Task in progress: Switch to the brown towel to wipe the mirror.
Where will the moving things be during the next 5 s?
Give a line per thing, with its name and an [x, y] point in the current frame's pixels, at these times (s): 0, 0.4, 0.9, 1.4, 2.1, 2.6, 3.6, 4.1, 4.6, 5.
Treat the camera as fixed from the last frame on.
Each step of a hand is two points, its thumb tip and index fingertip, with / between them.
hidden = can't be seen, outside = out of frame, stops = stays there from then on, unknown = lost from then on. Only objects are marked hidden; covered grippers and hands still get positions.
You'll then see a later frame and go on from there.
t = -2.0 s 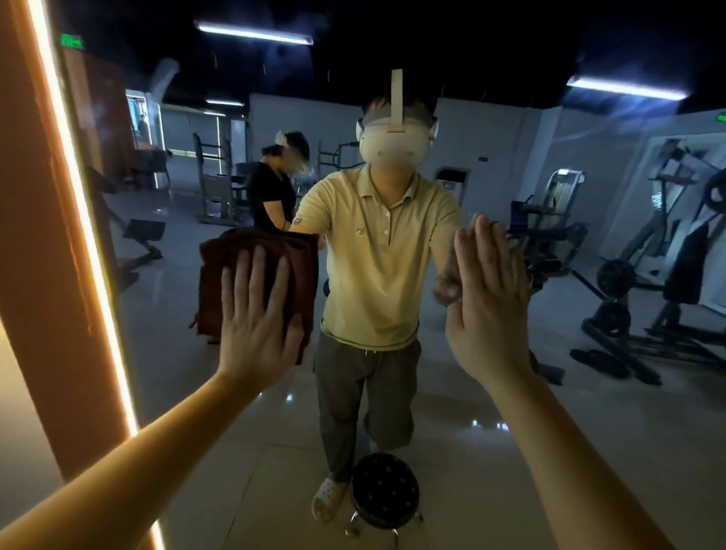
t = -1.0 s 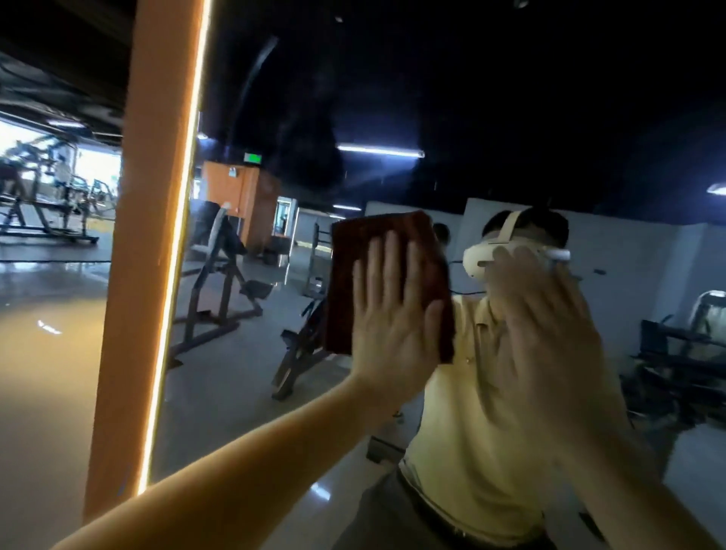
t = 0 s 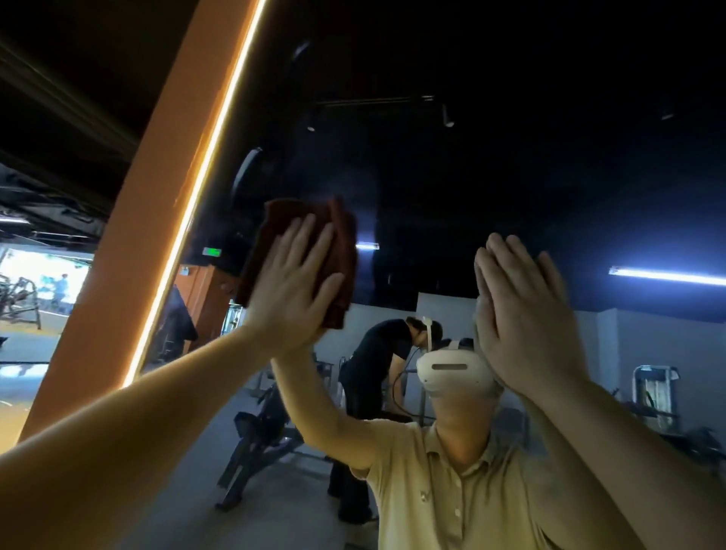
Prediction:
brown towel: [301, 263] [434, 273] [384, 243] [322, 284] [281, 372] [240, 422] [371, 283] [350, 215] [350, 259] [562, 327]
left hand: [338, 271]/[326, 226] [477, 291]/[463, 241] [425, 241]/[396, 198] [357, 280]/[321, 240] [313, 365]/[272, 325] [261, 441]/[251, 383] [413, 278]/[379, 238] [385, 201]/[349, 173] [382, 277]/[368, 229] [589, 358]/[585, 299]
right hand: [484, 293]/[488, 249] [533, 294]/[529, 247] [527, 301]/[521, 257] [518, 313]/[523, 266] [491, 383]/[493, 330] [456, 451]/[459, 390] [520, 374]/[526, 322] [547, 338]/[546, 288] [583, 359]/[583, 308] [637, 362]/[625, 317]

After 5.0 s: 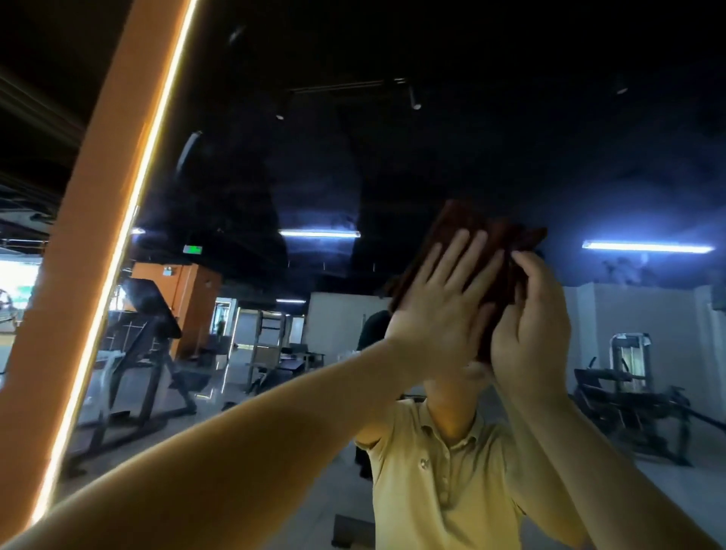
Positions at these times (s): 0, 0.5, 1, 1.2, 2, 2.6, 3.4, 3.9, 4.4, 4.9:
brown towel: [467, 274] [279, 345] [508, 356] [434, 252] [471, 134] [472, 193] [452, 242] [674, 306] [679, 353] [367, 440]
left hand: [487, 298]/[487, 249] [320, 347]/[284, 309] [519, 396]/[544, 348] [467, 276]/[464, 217] [518, 130]/[465, 103] [507, 207]/[474, 164] [492, 261]/[456, 211] [709, 340]/[701, 281] outside/[693, 312] [407, 451]/[357, 397]
right hand: [522, 297]/[515, 260] [543, 396]/[549, 340] [613, 333]/[612, 293] [651, 335]/[663, 277] [717, 240]/[720, 192] outside [719, 277]/outside outside outside [697, 464]/[693, 395]

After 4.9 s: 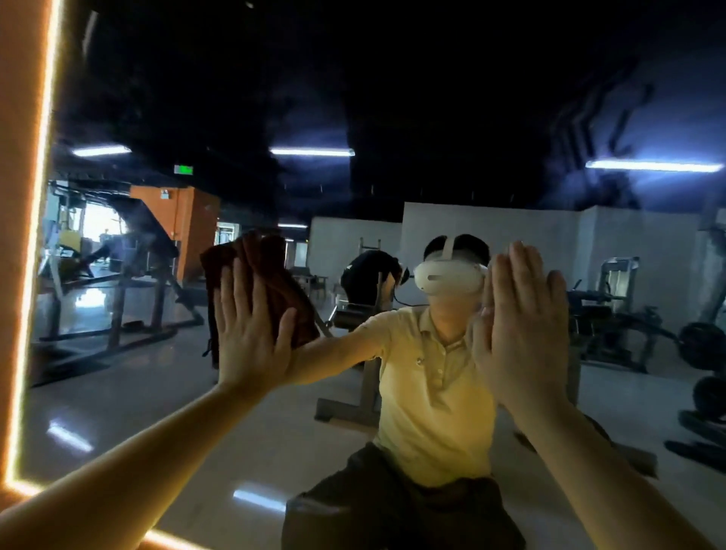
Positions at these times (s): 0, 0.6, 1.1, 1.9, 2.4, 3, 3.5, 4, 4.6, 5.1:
brown towel: [259, 297] [453, 396] [469, 309] [650, 209] [693, 55] outside [521, 27] [705, 11] outside [497, 130]
left hand: [288, 305]/[255, 267] [471, 440]/[488, 387] [518, 335]/[485, 274] [679, 244]/[698, 182] outside outside [579, 26]/outside outside outside [558, 114]/[490, 81]
right hand: [490, 303]/[508, 256] [525, 347]/[524, 301] [625, 314]/[621, 265] outside outside outside outside outside outside outside

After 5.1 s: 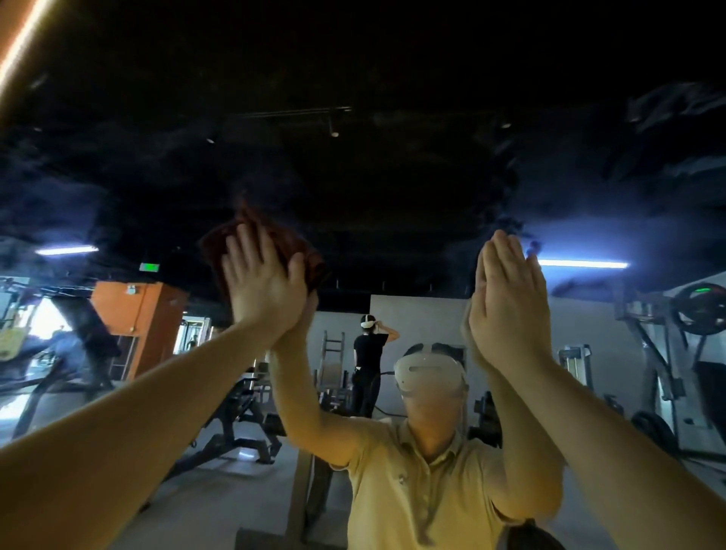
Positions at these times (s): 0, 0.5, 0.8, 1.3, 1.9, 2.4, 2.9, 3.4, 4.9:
brown towel: [261, 263] [334, 310] [342, 325] [350, 422] outside outside [665, 449] [522, 249] outside
left hand: [298, 253]/[261, 226] [355, 335]/[349, 280] [386, 328]/[339, 288] [378, 454]/[367, 389] outside/[425, 510] outside/[481, 523] outside/[692, 412] [568, 249]/[512, 214] outside
right hand: [483, 280]/[491, 243] [493, 334]/[500, 290] [561, 391]/[584, 341] [500, 452]/[505, 392] outside/[587, 486] [690, 509]/[679, 434] outside/[725, 412] [718, 363]/[687, 316] outside

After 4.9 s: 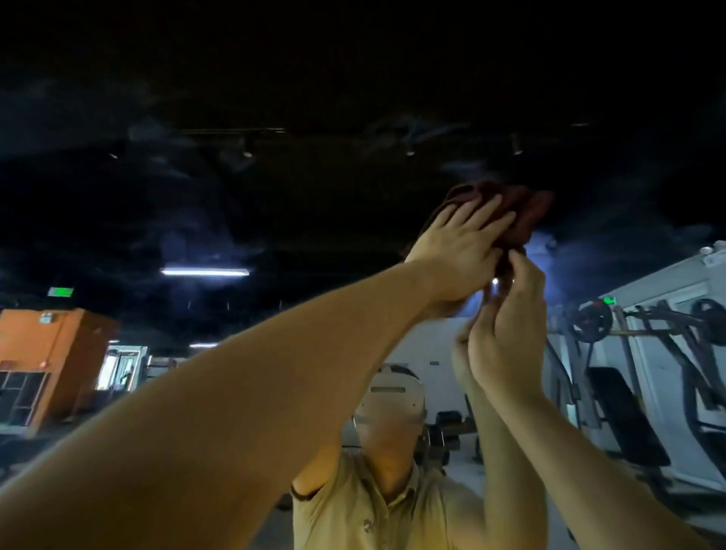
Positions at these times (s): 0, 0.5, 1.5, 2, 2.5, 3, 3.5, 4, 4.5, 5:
brown towel: [485, 225] [145, 281] [317, 325] [135, 532] outside outside outside [551, 518] [652, 411] [606, 251]
left hand: [501, 249]/[510, 209] [173, 293]/[153, 249] [354, 347]/[321, 294] outside/[153, 480] outside outside outside/[427, 507] outside/[558, 464] [693, 466]/[678, 387] [654, 270]/[613, 216]
right hand: [492, 293]/[509, 251] [419, 337]/[431, 292] [414, 362]/[415, 316] [402, 533]/[414, 458] outside/[414, 522] outside outside/[617, 534] outside/[696, 426] outside/[690, 330] [710, 324]/[696, 283]

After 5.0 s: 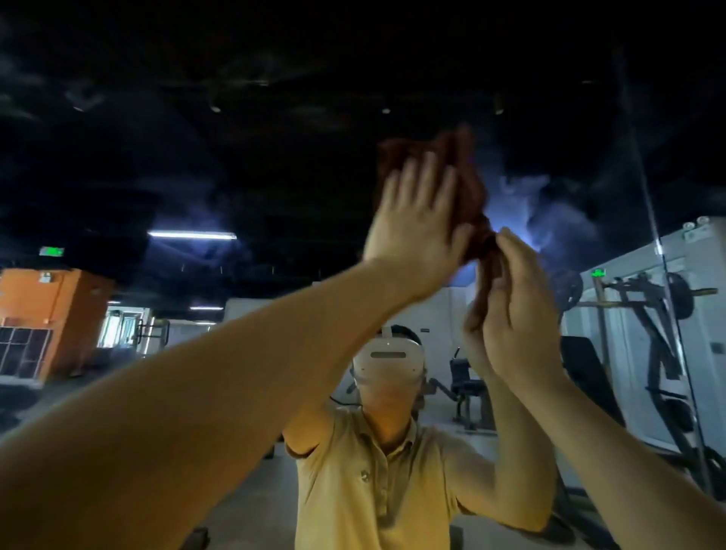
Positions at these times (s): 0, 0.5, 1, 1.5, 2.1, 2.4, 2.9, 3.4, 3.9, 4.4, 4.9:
brown towel: [431, 202] [394, 147] [374, 226] [299, 247] [327, 292] [499, 379] [277, 467] outside [554, 480] [603, 395] [628, 379]
left hand: [466, 221]/[444, 166] [432, 165]/[405, 118] [397, 248]/[397, 197] [338, 254]/[298, 209] [369, 306]/[329, 258] [523, 418]/[525, 352] [319, 507]/[303, 428] outside [616, 530]/[565, 442] [647, 423]/[602, 354] [668, 410]/[635, 337]
right hand: [503, 273]/[503, 234] [493, 282]/[496, 243] [515, 300]/[527, 257] [454, 316]/[485, 271] [479, 360]/[479, 310] [566, 415]/[550, 357] [479, 487]/[494, 419] outside/[623, 500] outside outside outside

